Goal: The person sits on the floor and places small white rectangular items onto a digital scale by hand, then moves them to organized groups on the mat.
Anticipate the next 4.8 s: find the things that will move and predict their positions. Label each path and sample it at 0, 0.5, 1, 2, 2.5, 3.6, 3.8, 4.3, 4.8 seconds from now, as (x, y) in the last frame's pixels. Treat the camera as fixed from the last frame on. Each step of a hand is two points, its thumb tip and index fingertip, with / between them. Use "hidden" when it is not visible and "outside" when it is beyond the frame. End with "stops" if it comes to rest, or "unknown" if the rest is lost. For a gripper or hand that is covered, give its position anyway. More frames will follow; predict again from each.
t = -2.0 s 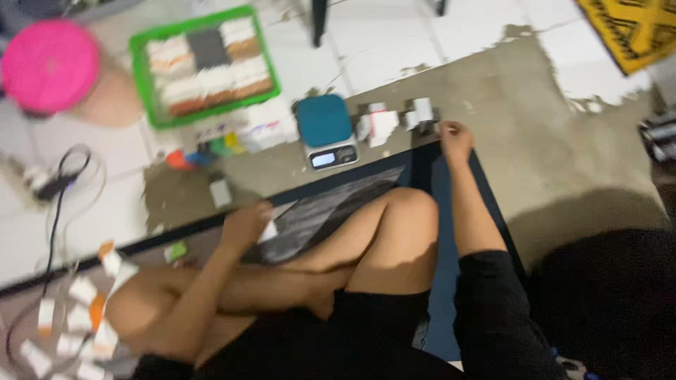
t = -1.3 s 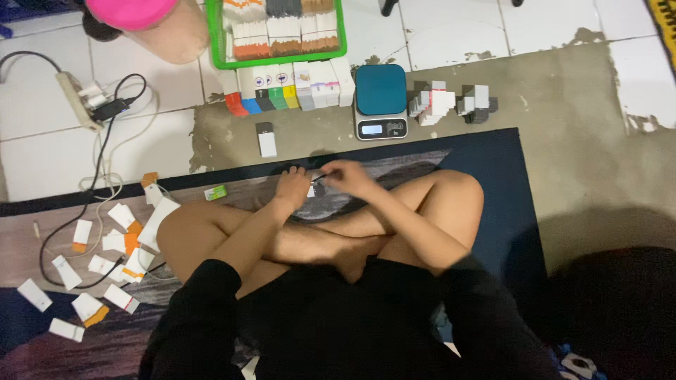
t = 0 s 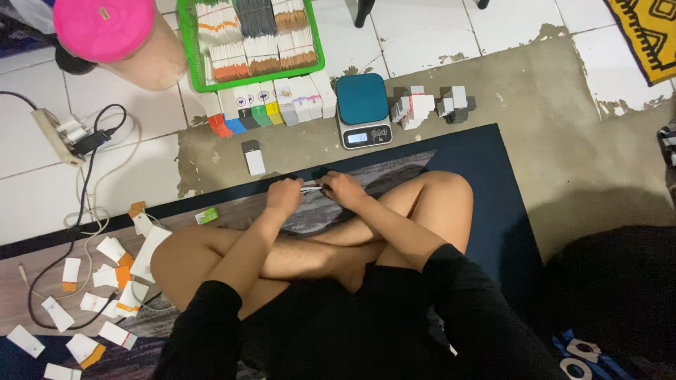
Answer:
small stack of white and grey cards: (312, 189) (332, 153) (362, 99) stops
white card with grey tab: hidden hidden (254, 149) (252, 156) (260, 152) (363, 96) stops
white card with grey tab: hidden hidden hidden hidden hidden (253, 153) (253, 153) (258, 150) (312, 166)
left hand: (298, 194)/(300, 187) (290, 166)/(288, 164) (259, 157)/(245, 156) (252, 158)/(240, 154) (263, 156)/(257, 151) (259, 154)/(250, 160) (252, 155)/(244, 159) (257, 144)/(252, 144) (317, 161)/(316, 159)
right hand: (325, 191)/(323, 185) (344, 159)/(343, 156) (371, 113)/(380, 108) (354, 136)/(353, 134) (345, 144)/(343, 140) (373, 114)/(381, 108) (370, 117)/(372, 112) (359, 139)/(357, 132) (329, 165)/(327, 160)

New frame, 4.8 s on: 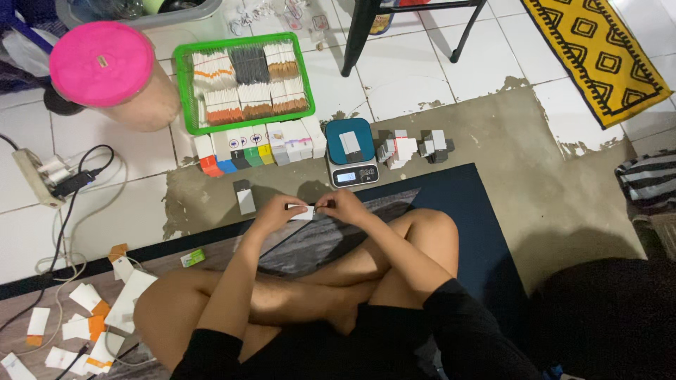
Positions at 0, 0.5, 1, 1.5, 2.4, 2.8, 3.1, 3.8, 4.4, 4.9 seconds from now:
white card with grey tab: (303, 212) (347, 144) (350, 144) (350, 144) hidden hidden hidden hidden hidden hidden
white card with grey tab: hidden hidden (245, 197) (248, 195) (354, 146) (349, 147) (349, 147) (349, 147) (349, 147) hidden
white card with grey tab: hidden hidden hidden hidden hidden hidden (244, 200) (242, 201) (243, 201) (286, 208)
left hand: (309, 207)/(308, 205) (245, 184)/(240, 186) (247, 196)/(237, 200) (249, 185)/(244, 186) (229, 146)/(234, 147) (234, 188)/(235, 198) (250, 199)/(238, 202) (241, 199)/(233, 200) (238, 198)/(234, 201) (289, 205)/(289, 203)
right hand: (320, 211)/(318, 205) (365, 150)/(365, 150) (356, 157)/(357, 157) (343, 170)/(342, 167) (364, 160)/(368, 159) (357, 159)/(369, 156) (358, 164)/(362, 161) (353, 172)/(354, 167) (353, 173)/(354, 169) (306, 214)/(303, 190)

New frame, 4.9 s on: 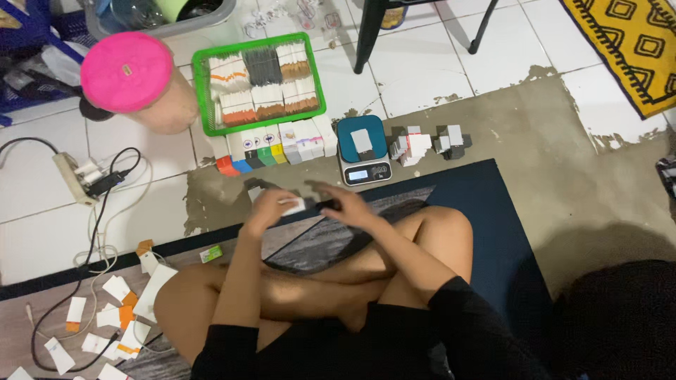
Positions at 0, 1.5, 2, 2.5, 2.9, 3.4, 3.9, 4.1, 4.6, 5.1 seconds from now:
white card with grey tab: hidden hidden hidden (355, 140) (363, 136) (298, 202) (257, 195) stops
left hand: (298, 202)/(299, 200) (257, 199)/(255, 206) (261, 194)/(255, 202) (261, 192)/(254, 200) (254, 186)/(245, 190) (300, 191)/(305, 198) (249, 185)/(247, 186) (250, 189)/(247, 189) (248, 186)/(242, 186) (248, 184)/(243, 185)
right hand: (314, 210)/(311, 187) (370, 157)/(374, 155) (358, 154)/(368, 144) (358, 149)/(362, 145) (374, 143)/(375, 143) (304, 197)/(306, 198) (343, 162)/(341, 155) (363, 146)/(363, 142) (353, 152)/(362, 144) (357, 150)/(363, 147)

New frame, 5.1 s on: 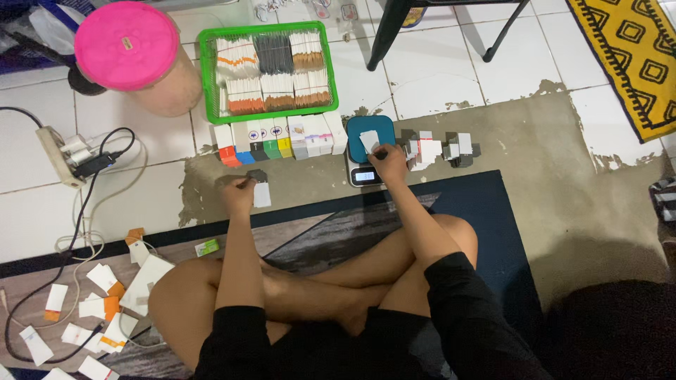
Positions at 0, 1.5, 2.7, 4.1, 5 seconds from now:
white card with grey tab: (371, 142) (297, 199) (260, 194) hidden hidden
white card with grey tab: hidden hidden (369, 142) (305, 203) (261, 192)
left hand: (255, 183)/(249, 183) (297, 192)/(293, 192) (256, 184)/(249, 184) (312, 195)/(306, 194) (255, 179)/(246, 178)
right hand: (370, 156)/(377, 153) (333, 206)/(329, 198) (372, 152)/(377, 149) (319, 195)/(320, 197) (371, 153)/(377, 145)

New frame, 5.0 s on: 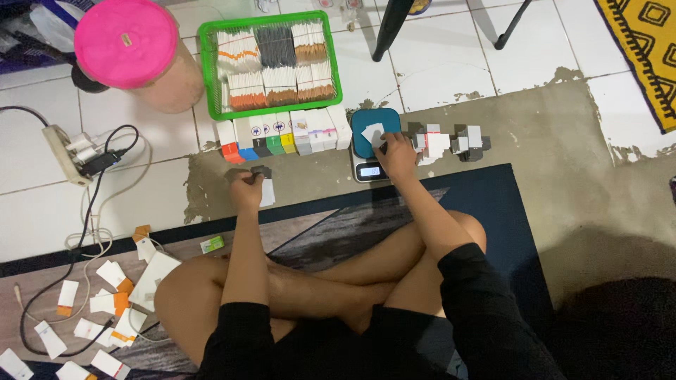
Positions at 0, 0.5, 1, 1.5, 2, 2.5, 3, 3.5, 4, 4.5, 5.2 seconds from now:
white card with grey tab: hidden (375, 135) (368, 130) (312, 208) (263, 191) hidden hidden hidden hidden hidden hidden
white card with grey tab: hidden hidden hidden hidden hidden hidden (371, 135) (377, 131) (321, 196) (300, 195) (265, 180)
left hand: (259, 176)/(250, 175) (258, 173)/(253, 174) (250, 167)/(253, 170) (317, 198)/(308, 193) (260, 183)/(251, 180) (274, 187)/(257, 187) (271, 185)/(258, 185) (270, 174)/(250, 168) (313, 182)/(330, 209) (300, 183)/(296, 183) (277, 179)/(260, 183)
right hand: (378, 149)/(383, 140) (378, 146)/(381, 144) (378, 140)/(378, 141) (325, 202)/(321, 199) (374, 160)/(373, 155) (374, 150)/(384, 140) (377, 148)/(381, 146) (385, 139)/(388, 139) (336, 201)/(341, 200) (337, 200)/(340, 197) (386, 155)/(387, 148)

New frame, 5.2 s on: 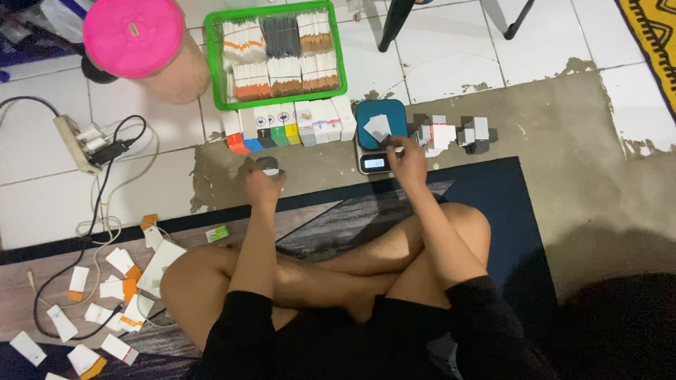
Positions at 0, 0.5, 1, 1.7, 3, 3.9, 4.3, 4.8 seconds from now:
white card with grey tab: hidden hidden (378, 128) (397, 116) (271, 181) hidden hidden hidden
white card with grey tab: hidden hidden hidden hidden (378, 128) (333, 157) (293, 183) (269, 180)
left hand: (281, 171)/(264, 174) (277, 173)/(263, 168) (277, 172)/(252, 159) (265, 160)/(253, 153) (266, 170)/(254, 169) (298, 160)/(316, 178) (295, 176)/(293, 177) (263, 170)/(250, 168)
right hand: (390, 147)/(391, 139) (381, 143)/(385, 133) (381, 140)/(384, 136) (404, 124)/(401, 125) (384, 141)/(388, 131) (345, 166)/(347, 164) (343, 176)/(344, 173) (379, 138)/(387, 132)

